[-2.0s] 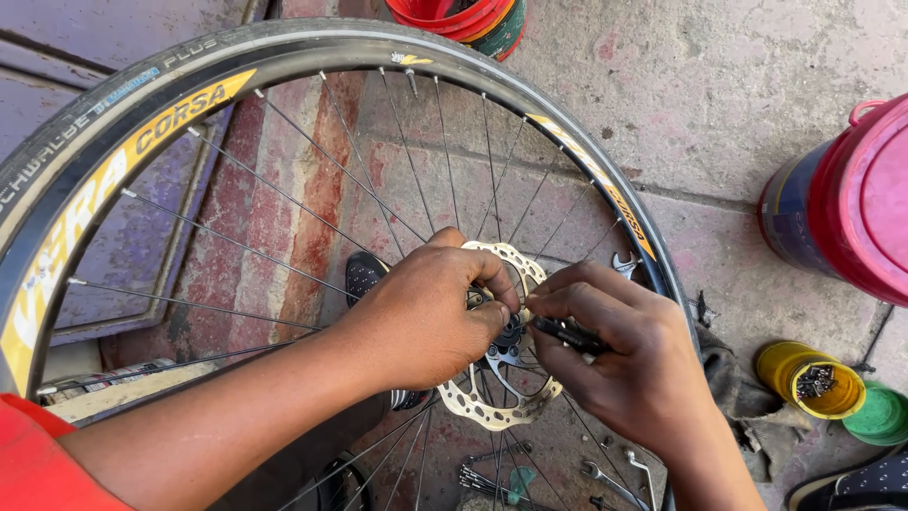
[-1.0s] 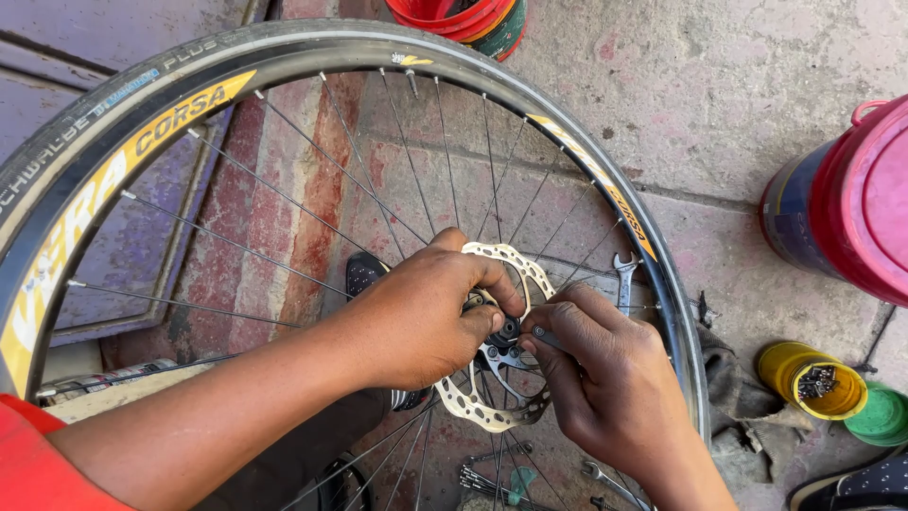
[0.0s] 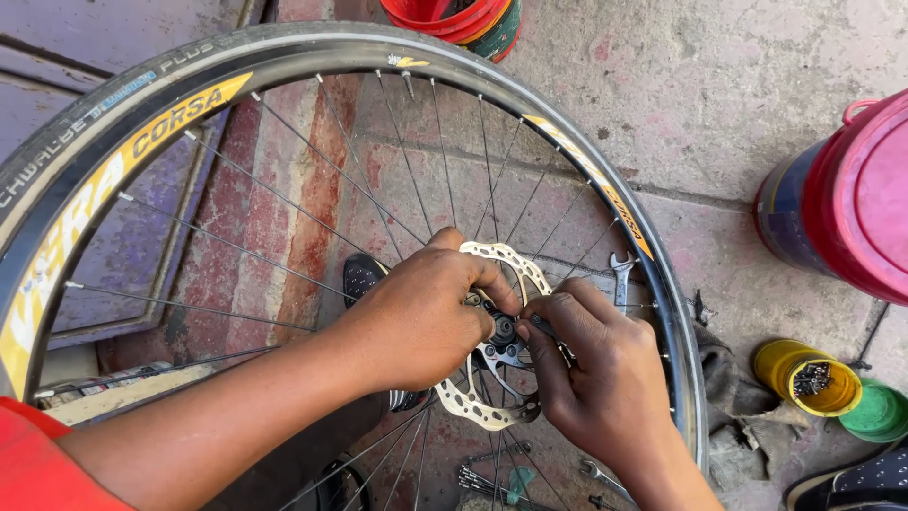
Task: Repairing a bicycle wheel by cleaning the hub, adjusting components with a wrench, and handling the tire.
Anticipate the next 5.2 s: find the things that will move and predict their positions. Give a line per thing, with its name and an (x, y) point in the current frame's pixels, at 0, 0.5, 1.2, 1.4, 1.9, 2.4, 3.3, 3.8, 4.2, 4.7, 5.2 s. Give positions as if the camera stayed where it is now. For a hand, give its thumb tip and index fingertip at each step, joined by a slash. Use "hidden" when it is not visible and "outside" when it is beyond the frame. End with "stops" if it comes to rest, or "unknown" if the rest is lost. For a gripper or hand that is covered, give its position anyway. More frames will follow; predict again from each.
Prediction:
black folding hex key multi-tool: (556, 338) (542, 312) (552, 337) (552, 342) (551, 341) (540, 324) (546, 297) (559, 325) (557, 333) (556, 337) (580, 329)
left hand: (479, 324)/(501, 320) (468, 316)/(490, 297) (484, 317)/(494, 316) (485, 314)/(495, 317) (483, 334)/(496, 301) (500, 332)/(494, 289) (494, 327)/(498, 278) (500, 327)/(501, 312) (498, 318)/(502, 317) stops
right hand: (531, 333)/(528, 327) (521, 318)/(508, 295) (552, 352)/(538, 331) (554, 349)/(539, 334) (546, 354)/(534, 338) (534, 340)/(527, 321) (537, 316)/(508, 286) (563, 340)/(543, 329) (557, 350)/(543, 342) (544, 356)/(542, 348) (569, 350)/(559, 337)

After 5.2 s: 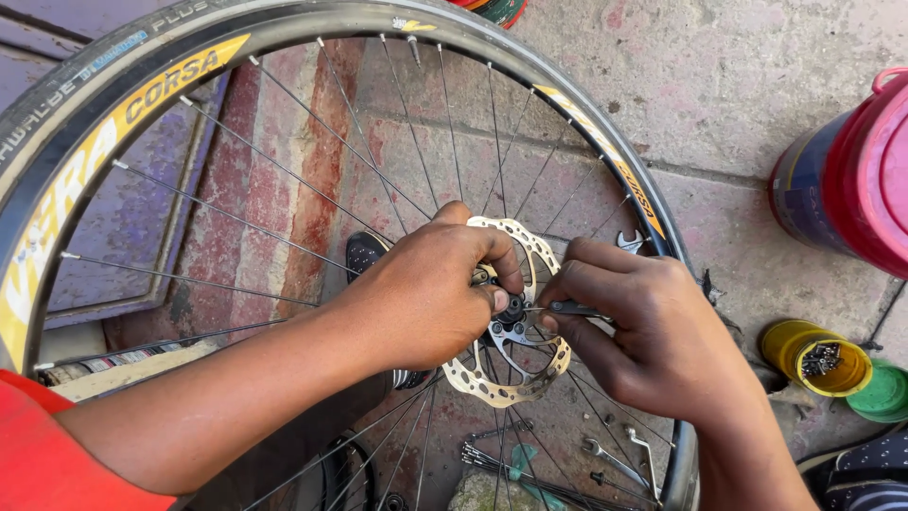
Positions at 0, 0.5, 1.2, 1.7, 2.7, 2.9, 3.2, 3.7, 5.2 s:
black folding hex key multi-tool: (576, 309) (557, 319) (562, 329) (558, 319) (561, 319) (561, 316) (557, 323) (549, 326) (541, 275)
left hand: (491, 296)/(499, 303) (491, 292)/(507, 300) (493, 290)/(511, 304) (490, 291)/(510, 304) (491, 295)/(507, 307) (492, 293)/(505, 305) (487, 294)/(507, 304) (487, 294)/(509, 302) (469, 315)/(483, 288)
right hand: (566, 331)/(555, 319) (548, 339)/(537, 327) (550, 334)/(541, 327) (554, 326)/(533, 315) (556, 333)/(533, 312) (553, 328)/(537, 316) (546, 327)/(539, 323) (538, 343)/(528, 330) (529, 304)/(529, 293)

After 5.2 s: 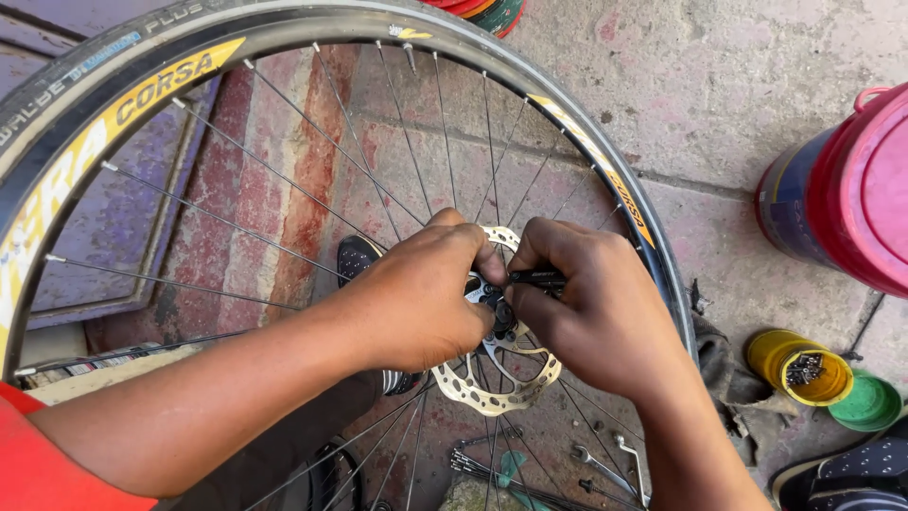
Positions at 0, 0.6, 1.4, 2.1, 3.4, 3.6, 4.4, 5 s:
black folding hex key multi-tool: (542, 278) (571, 315) (580, 305) (559, 285) (575, 321) (571, 337) stops
left hand: (469, 316)/(483, 289) (480, 321)/(492, 304) (475, 291)/(486, 269) (478, 318)/(487, 263) (470, 267)/(474, 227) (468, 266)/(480, 229) (467, 268)/(484, 236) (472, 279)/(488, 239)
right hand: (530, 306)/(530, 296) (541, 331)/(555, 334) (540, 315)/(549, 311) (534, 309)/(523, 298) (500, 352)/(529, 324) (518, 336)/(515, 319) (521, 339)/(522, 334) (533, 344)/(522, 343)

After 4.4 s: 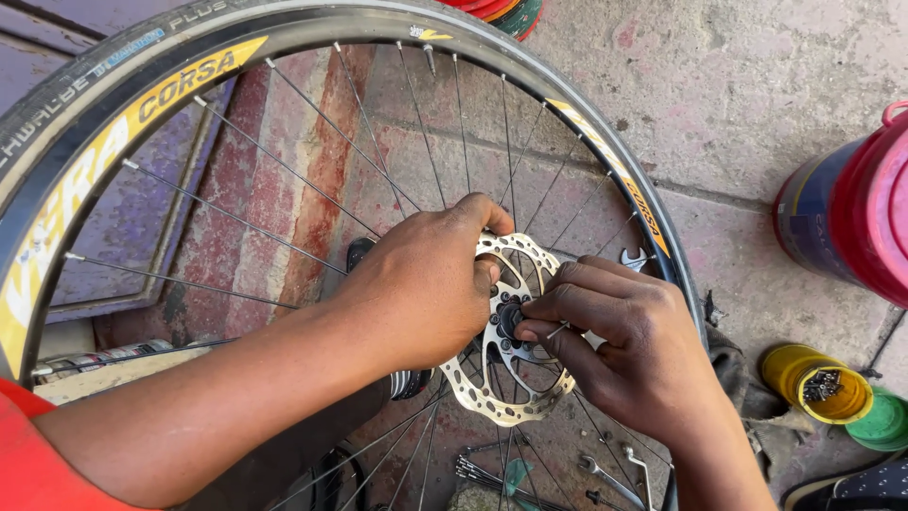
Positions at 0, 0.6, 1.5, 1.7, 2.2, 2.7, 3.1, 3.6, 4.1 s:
bicycle wheel with tire and disc rotor: (457, 311) (456, 316) (372, 346) (372, 346) (359, 334) (489, 477) outside outside outside
black folding hex key multi-tool: (586, 334) (588, 337) (722, 300) (707, 338) (818, 478) outside outside stops
left hand: (480, 269)/(497, 237) (484, 280)/(500, 240) outside outside outside unknown
right hand: (535, 341)/(536, 337) (547, 347)/(536, 346) (724, 290)/(724, 275) (725, 312)/(720, 299) (848, 404)/(837, 383) (773, 440)/(789, 423) outside/(848, 478) unknown

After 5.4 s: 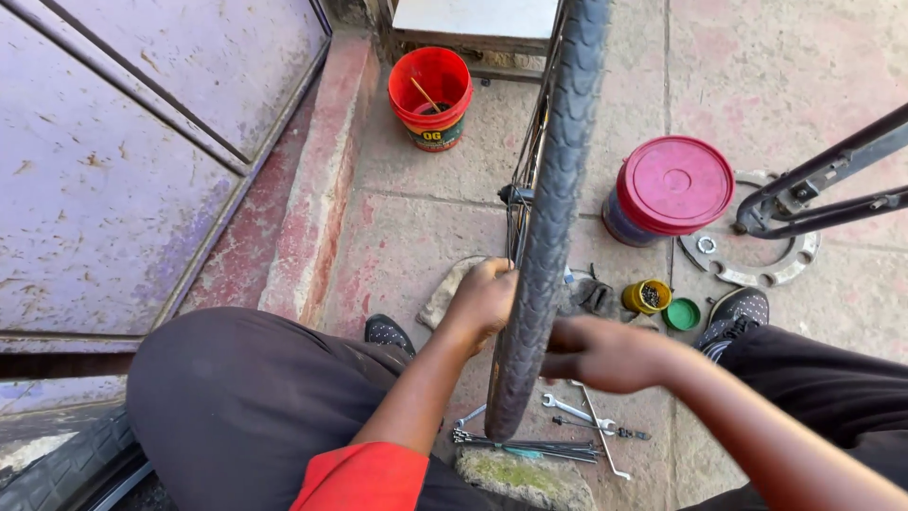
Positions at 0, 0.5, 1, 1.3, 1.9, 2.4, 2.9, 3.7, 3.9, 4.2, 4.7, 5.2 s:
bicycle wheel with tire and disc rotor: (546, 199) (524, 185) (493, 164) (466, 172) (526, 147) (534, 146) (536, 147) (544, 143) (547, 151) (563, 145) (648, 151) (637, 145)
left hand: (529, 271)/(523, 277) (523, 241)/(533, 244) (443, 120)/(476, 114) (400, 97)/(420, 108) (522, 231)/(519, 175) (532, 243)/(536, 188) (533, 248)/(542, 190) (527, 247)/(541, 194) (531, 235)/(547, 190) (594, 181)/(590, 175) (567, 295)/(560, 316) (633, 324)/(635, 325)
right hand: (547, 361)/(534, 361) (539, 313)/(516, 303) (515, 412)/(515, 355) (497, 402)/(495, 355) (530, 298)/(528, 308) (521, 304)/(516, 316) (529, 304)/(531, 293) (527, 305)/(538, 313) (536, 295)/(541, 298) (529, 312)/(527, 300) (631, 237)/(683, 177) (708, 249)/(723, 157)

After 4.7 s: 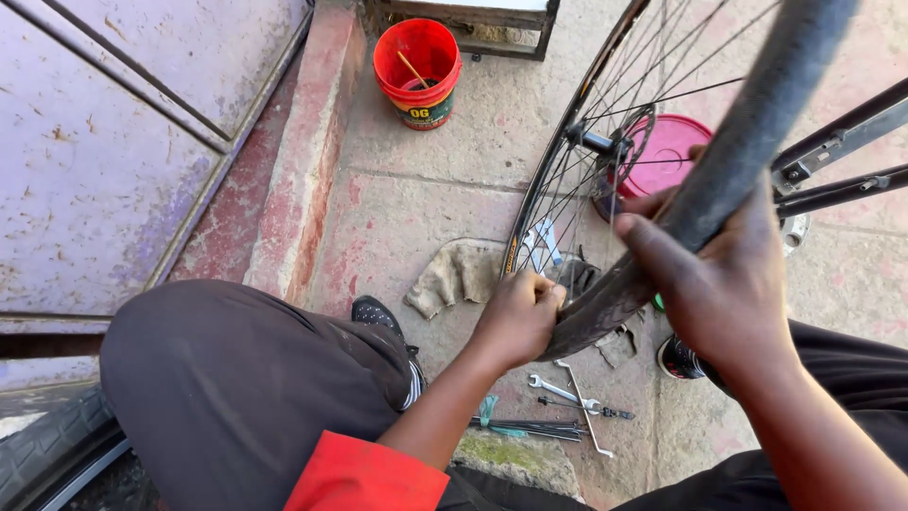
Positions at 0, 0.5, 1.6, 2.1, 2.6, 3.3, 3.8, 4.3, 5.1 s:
bicycle wheel with tire and disc rotor: (631, 142) (615, 138) (601, 139) stops
left hand: (554, 288)/(547, 310) (620, 316)/(621, 317) (583, 291)/(602, 320) (583, 296)/(602, 319) (577, 292)/(597, 319) (584, 290)/(607, 315) (583, 288)/(612, 307) (581, 290)/(603, 314) (580, 288)/(604, 311)
right hand: (621, 229)/(673, 166) (697, 240)/(712, 145) (682, 237)/(681, 169) (681, 239)/(680, 171) stops

